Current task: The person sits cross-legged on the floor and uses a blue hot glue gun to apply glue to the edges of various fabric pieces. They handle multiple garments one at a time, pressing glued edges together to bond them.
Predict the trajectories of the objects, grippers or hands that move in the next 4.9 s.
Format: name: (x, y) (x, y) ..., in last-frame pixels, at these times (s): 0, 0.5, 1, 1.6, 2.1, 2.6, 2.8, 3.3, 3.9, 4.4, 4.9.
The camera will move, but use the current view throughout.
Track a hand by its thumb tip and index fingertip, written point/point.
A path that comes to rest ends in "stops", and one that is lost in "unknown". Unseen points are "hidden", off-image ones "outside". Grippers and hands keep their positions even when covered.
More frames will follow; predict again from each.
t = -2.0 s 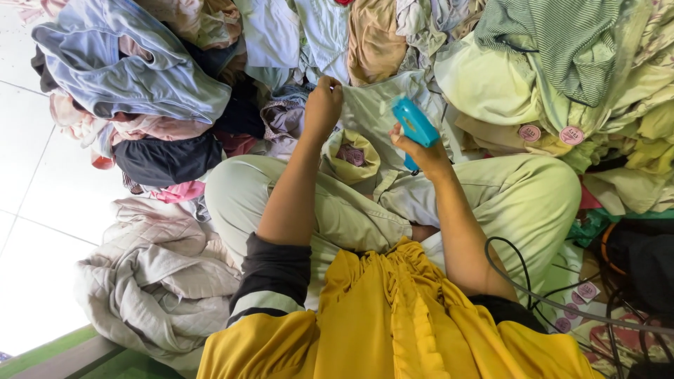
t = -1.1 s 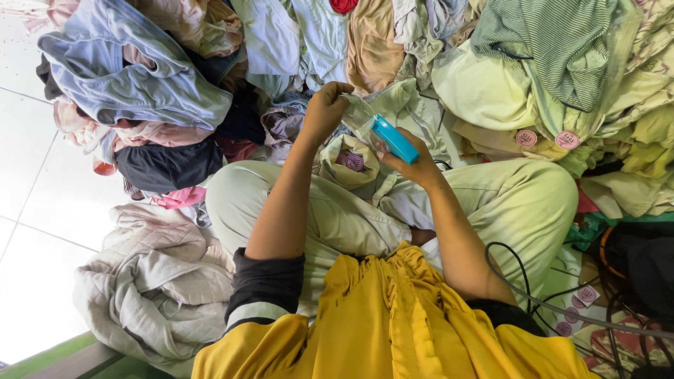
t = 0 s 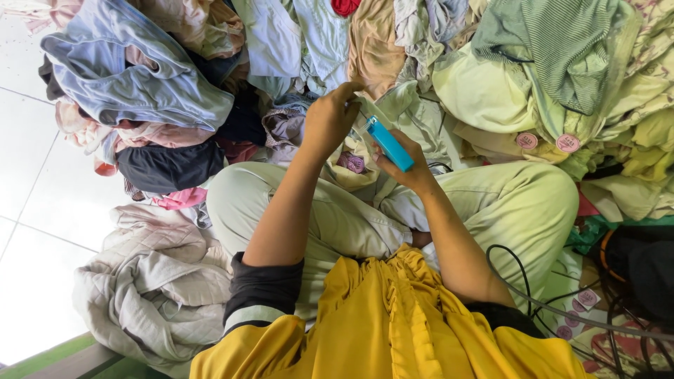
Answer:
blue tagging gun: (391, 145) (389, 143) (393, 145) (394, 147) (405, 146) (424, 140) (425, 140) (416, 139) (418, 139) (410, 146) (401, 153)
pale cream lace-trimmed garment: (417, 121) (414, 120) (420, 124) (421, 125) (432, 123) (411, 118) (405, 125) (396, 129) (439, 124) (433, 119) (426, 122)
round pink tag: hidden hidden hidden hidden hidden hidden hidden hidden hidden (360, 98) (381, 100)
left hand: (356, 106)/(361, 88) (359, 104)/(367, 96) (375, 103)/(381, 95) (377, 105)/(383, 94) (388, 112)/(382, 89) (363, 115)/(368, 110) (330, 140)/(328, 137) (354, 168)/(354, 166) (352, 151)/(350, 155) (361, 99)/(358, 94) (374, 101)/(374, 88)
right hand: (372, 155)/(373, 147) (375, 153)/(376, 146) (379, 144)/(388, 136) (380, 140)/(392, 133) (388, 141)/(399, 130) (401, 138)/(424, 125) (403, 129)/(430, 114) (397, 138)/(419, 112) (396, 135)/(415, 116) (389, 142)/(408, 122) (384, 149)/(400, 132)

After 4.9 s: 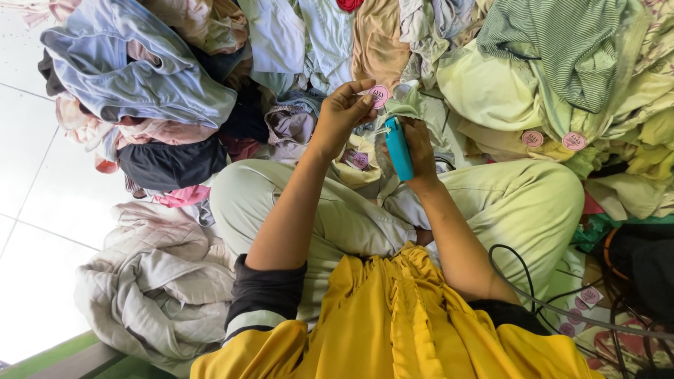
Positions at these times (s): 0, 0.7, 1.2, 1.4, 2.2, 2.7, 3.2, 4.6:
blue tagging gun: (398, 149) (398, 149) (397, 145) (399, 140) (403, 134) (403, 137) (400, 128) (459, 104)
pale cream lace-trimmed garment: (423, 118) (427, 119) (425, 120) (426, 120) (426, 120) (425, 120) (424, 115) (535, 63)
left hand: (370, 97)/(370, 83) (375, 100)/(374, 95) (371, 101)/(376, 97) (372, 101)/(377, 91) (370, 112)/(379, 100) (366, 110)/(386, 102) (364, 113)/(371, 99) (636, 71)/(653, 52)
right hand: (381, 145)/(396, 128) (382, 145)/(396, 130) (379, 145)/(388, 131) (382, 144)/(389, 130) (382, 139)/(383, 136) (384, 138)/(390, 140) (382, 138)/(383, 139) (395, 144)/(402, 141)

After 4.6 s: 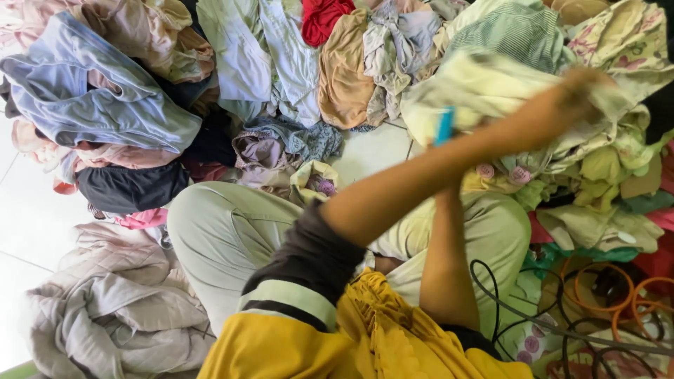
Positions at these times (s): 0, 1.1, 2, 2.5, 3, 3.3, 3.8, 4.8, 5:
blue tagging gun: (444, 126) (376, 180) (395, 141) (407, 146) (387, 152) (394, 147) (393, 145) (413, 139) (408, 138)
pale cream lace-trimmed garment: (505, 95) (483, 117) stops
peach underwear: (345, 74) (353, 90) (335, 102) (325, 143) (331, 131) (337, 126) (331, 144) (322, 129) (323, 124)
left hand: (597, 105)/(610, 89) (335, 111)/(334, 114) (288, 31)/(293, 22) (314, 133)/(311, 119) (335, 143)/(332, 140) (332, 115)/(336, 116) (344, 130)/(344, 131) (372, 149)/(362, 131) (351, 136)/(353, 126)
right hand: (385, 161)/(392, 158) (387, 193)/(386, 181) (380, 151)/(375, 138) (387, 148)/(388, 145) (370, 157)/(369, 161) (382, 152)/(371, 156) (376, 160)/(369, 152) (409, 147)/(398, 142) (395, 150)/(384, 144)

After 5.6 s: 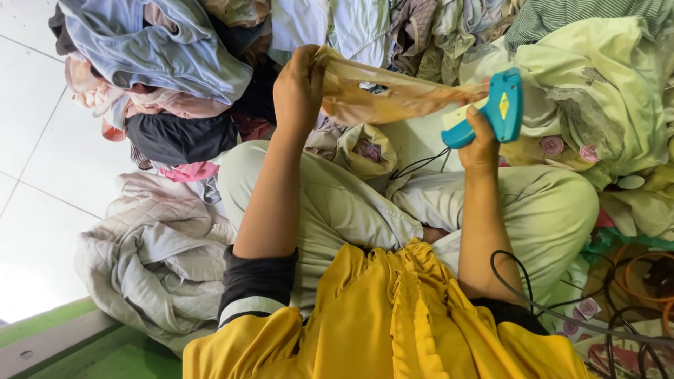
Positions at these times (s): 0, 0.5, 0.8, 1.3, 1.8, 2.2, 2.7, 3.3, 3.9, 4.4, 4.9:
blue tagging gun: (502, 106) (487, 105) (459, 111) (513, 109) (521, 110) (522, 112) (524, 113) (522, 112) (522, 112) (489, 105) (440, 116)
peach underwear: (392, 97) (387, 103) (375, 102) (387, 103) (395, 105) (400, 105) (406, 110) (407, 110) (407, 113) (412, 122) (388, 123)
left hand: (317, 62)/(317, 55) (307, 66)/(307, 57) (305, 58)/(301, 61) (309, 65)/(313, 57) (330, 75)/(345, 68) (343, 67)/(357, 67) (345, 84)/(361, 68) (345, 81)/(353, 68) (346, 85)/(363, 84) (373, 110)/(380, 111) (402, 125)/(407, 128)
right hand: (469, 109)/(485, 92) (459, 110)/(468, 112) (444, 125)/(450, 107) (475, 112)/(488, 104) (486, 110)/(499, 100) (487, 112)/(499, 101) (490, 116)/(501, 106) (490, 114)/(499, 106) (490, 115)/(498, 107) (470, 106)/(494, 101) (414, 127)/(429, 106)

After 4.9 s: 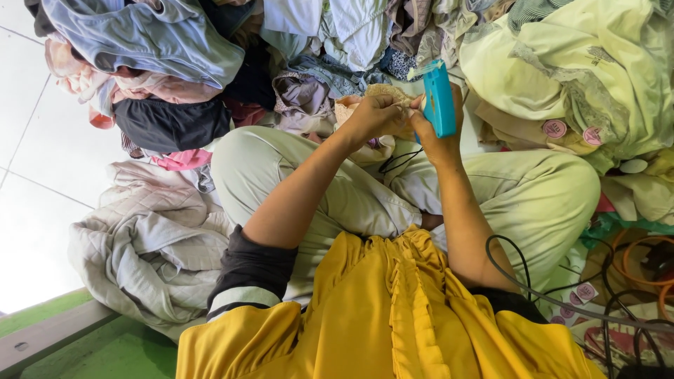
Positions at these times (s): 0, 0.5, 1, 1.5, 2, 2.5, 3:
blue tagging gun: (439, 100) (429, 105) (421, 107) (434, 103) (435, 104) (403, 119) (398, 123)
peach underwear: (385, 107) (386, 106) (383, 105) (382, 105) (376, 96) (401, 103) (405, 108)
left hand: (399, 110)/(405, 113) (402, 111)/(403, 113) (396, 104)/(395, 111) (400, 109)/(398, 114) (362, 71)/(369, 79) (361, 83)/(374, 80) (373, 78)/(375, 77)
right hand: (412, 112)/(427, 89) (414, 114)/(424, 92) (417, 112)/(425, 93) (409, 111)/(421, 90) (408, 118)/(402, 107) (384, 131)/(385, 120) (380, 122)/(393, 105)

